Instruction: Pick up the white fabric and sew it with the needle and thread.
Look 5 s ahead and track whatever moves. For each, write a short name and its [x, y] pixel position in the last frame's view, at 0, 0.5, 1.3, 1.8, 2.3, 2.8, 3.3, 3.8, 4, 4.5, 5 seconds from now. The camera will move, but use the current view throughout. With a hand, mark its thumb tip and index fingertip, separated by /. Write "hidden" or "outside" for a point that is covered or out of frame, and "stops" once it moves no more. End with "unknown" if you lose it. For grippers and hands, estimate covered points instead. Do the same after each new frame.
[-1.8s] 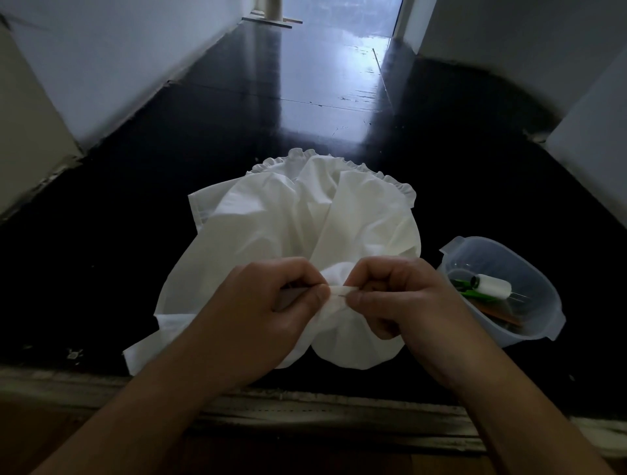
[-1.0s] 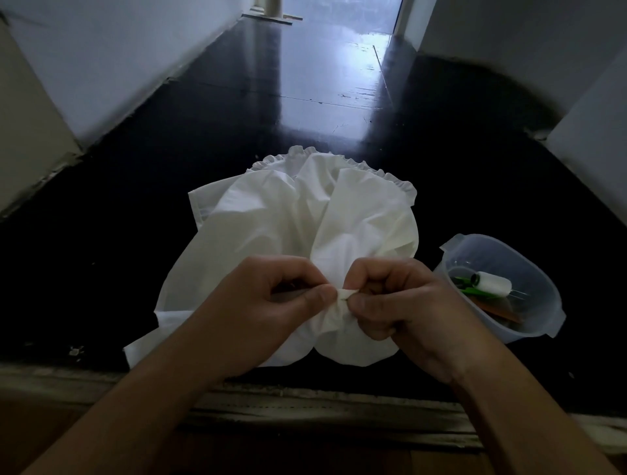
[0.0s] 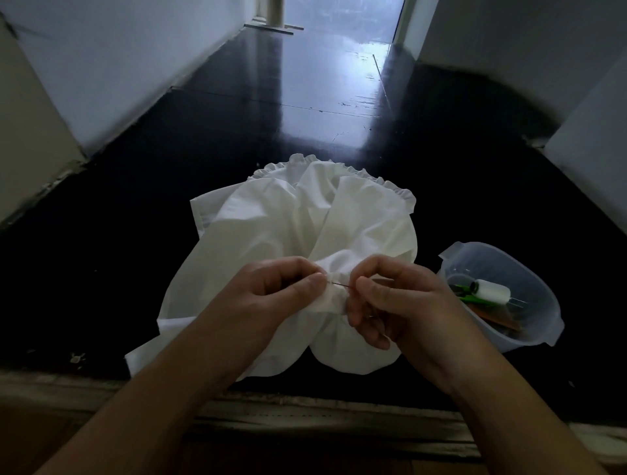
sewing needle with white thread: [341, 285] [319, 286] [333, 290] [432, 226] [412, 247] [395, 265] [381, 280] [363, 287] [381, 280] hidden hidden
left hand: [322, 279]/[332, 298] [330, 284]/[343, 304] [330, 287]/[328, 306] [350, 299]/[360, 302] [338, 296]/[339, 312] [333, 295]/[334, 311] stops
right hand: [358, 286]/[358, 297] [347, 287]/[344, 297] [344, 287]/[344, 289] [410, 237]/[411, 247] [345, 291]/[347, 287] [374, 289]/[359, 261] [376, 280]/[378, 287] [365, 291]/[367, 303] [380, 286]/[372, 276] [365, 286]/[370, 298] [344, 297]/[350, 311]

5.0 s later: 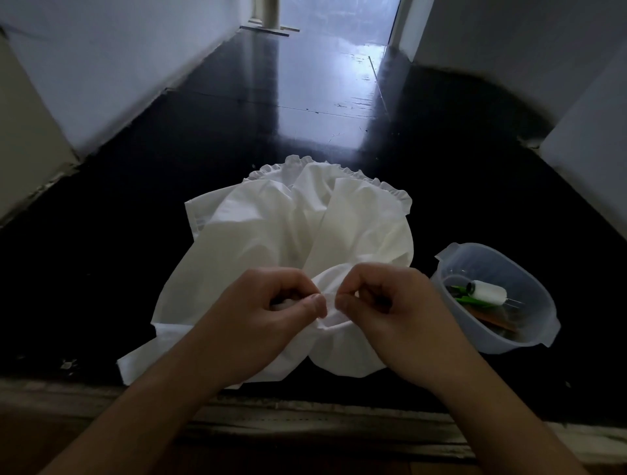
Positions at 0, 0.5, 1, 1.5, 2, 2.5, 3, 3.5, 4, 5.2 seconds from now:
sewing needle with white thread: hidden hidden [373, 281] [362, 288] [350, 297] [356, 291] [362, 286] [367, 280] [367, 280] hidden
left hand: [328, 299]/[327, 315] [325, 297]/[327, 312] [321, 290]/[323, 307] [316, 289]/[324, 298] [310, 297]/[322, 271] [308, 292]/[312, 271] [314, 301]/[315, 296] [310, 291]/[309, 300] [322, 295]/[325, 300] [308, 282]/[321, 292]
right hand: [339, 299]/[346, 314] [322, 307]/[329, 314] [374, 282]/[376, 297] [397, 258]/[401, 250] [316, 304]/[327, 300] [337, 297]/[337, 285] [329, 296]/[337, 303] [336, 285]/[343, 297] [337, 288]/[341, 297] [330, 295]/[334, 306]

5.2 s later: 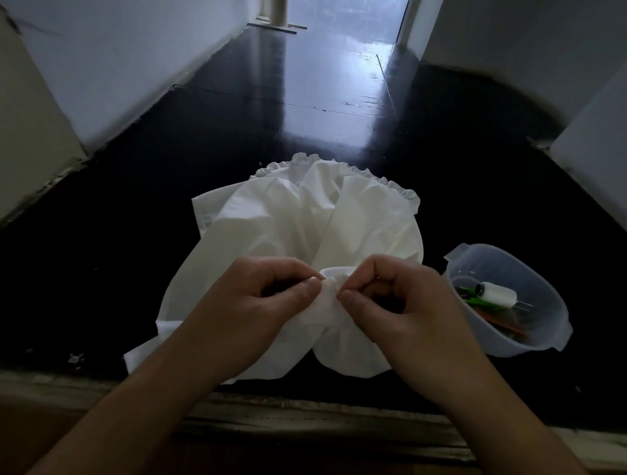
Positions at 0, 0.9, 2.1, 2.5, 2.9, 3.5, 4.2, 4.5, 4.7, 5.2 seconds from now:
left hand: [318, 281]/[331, 291] [323, 289]/[335, 299] [332, 303]/[330, 316] [331, 303]/[327, 320] [330, 299]/[328, 315] [329, 297]/[332, 309] [336, 299]/[333, 314] [340, 300]/[339, 313] [335, 295]/[335, 309] [334, 300]/[339, 309]
right hand: [340, 294]/[344, 305] [342, 300]/[333, 291] [342, 298]/[349, 315] [339, 300]/[349, 318] [343, 299]/[355, 315] [343, 301]/[354, 317] [345, 311]/[354, 318] [343, 310]/[351, 319] [341, 305]/[346, 316] [342, 306]/[341, 309]

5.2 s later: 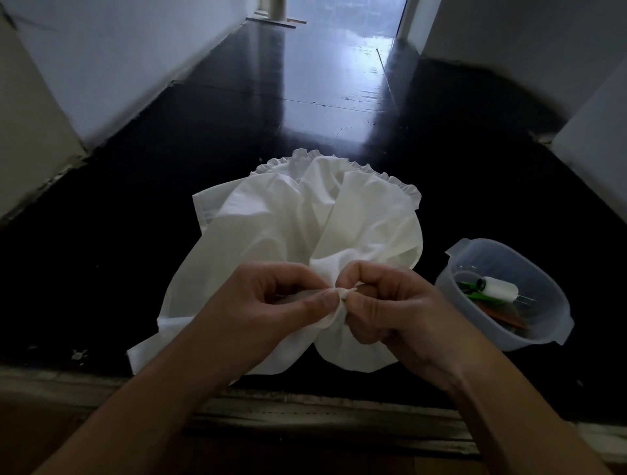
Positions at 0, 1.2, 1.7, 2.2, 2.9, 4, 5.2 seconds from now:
sewing needle with white thread: hidden [346, 290] [340, 288] [324, 287] hidden hidden [393, 265]
left hand: [336, 295]/[342, 304] [331, 289]/[342, 303] [333, 288]/[345, 300] [332, 284]/[341, 296] [333, 294]/[329, 307] [339, 294]/[340, 305] [330, 296]/[332, 306]
right hand: [344, 301]/[343, 304] [363, 292]/[354, 273] [356, 288]/[346, 277] [353, 289]/[356, 296] [333, 297]/[331, 299] [351, 291]/[350, 278] [390, 277]/[385, 282]

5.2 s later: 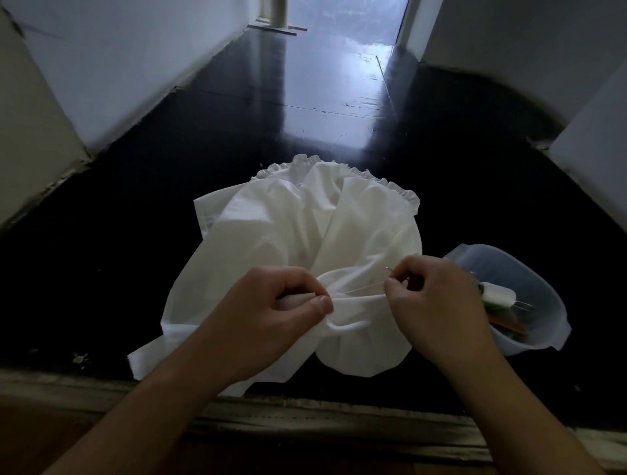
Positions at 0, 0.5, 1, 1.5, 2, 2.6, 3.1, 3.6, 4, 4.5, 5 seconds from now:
sewing needle with white thread: [391, 270] [374, 285] [354, 302] [395, 271] [375, 283] [346, 300] hidden hidden hidden hidden hidden
left hand: [329, 301]/[331, 311] [330, 302]/[332, 312] [330, 302]/[332, 311] [324, 299]/[327, 307] [322, 298]/[325, 306] [317, 294]/[328, 277] [323, 310]/[330, 273] [316, 296]/[313, 311] [317, 301]/[316, 310] [326, 296]/[327, 309] [321, 293]/[326, 308]
right hand: [388, 282]/[383, 287] [356, 290]/[363, 304] [334, 303]/[336, 309] [391, 285]/[394, 302] [409, 279]/[412, 261] [338, 304]/[346, 317] [338, 280]/[314, 281] [348, 276]/[348, 297] [351, 273]/[351, 290] [349, 278]/[348, 293] [333, 298]/[349, 306]

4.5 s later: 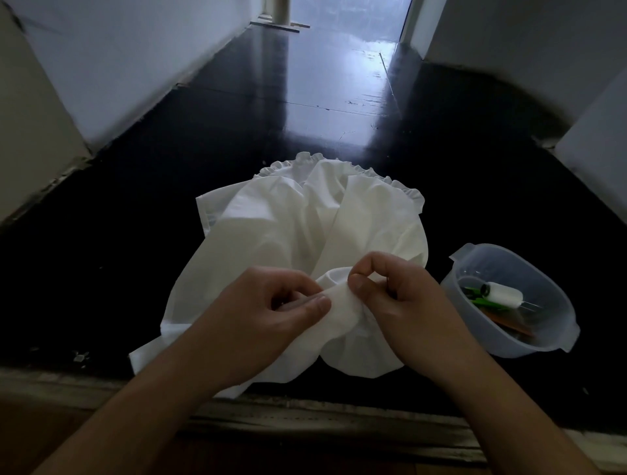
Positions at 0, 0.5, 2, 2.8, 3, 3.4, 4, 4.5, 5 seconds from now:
sewing needle with white thread: hidden hidden hidden hidden [378, 299] [378, 302] [342, 297] stops
right hand: [354, 277]/[353, 292] [338, 298]/[354, 306] [350, 288]/[343, 288] [350, 290]/[346, 301] [349, 289]/[346, 297] [345, 290]/[338, 298] [350, 291]/[344, 310] [349, 295]/[348, 309] [346, 299]/[343, 305]

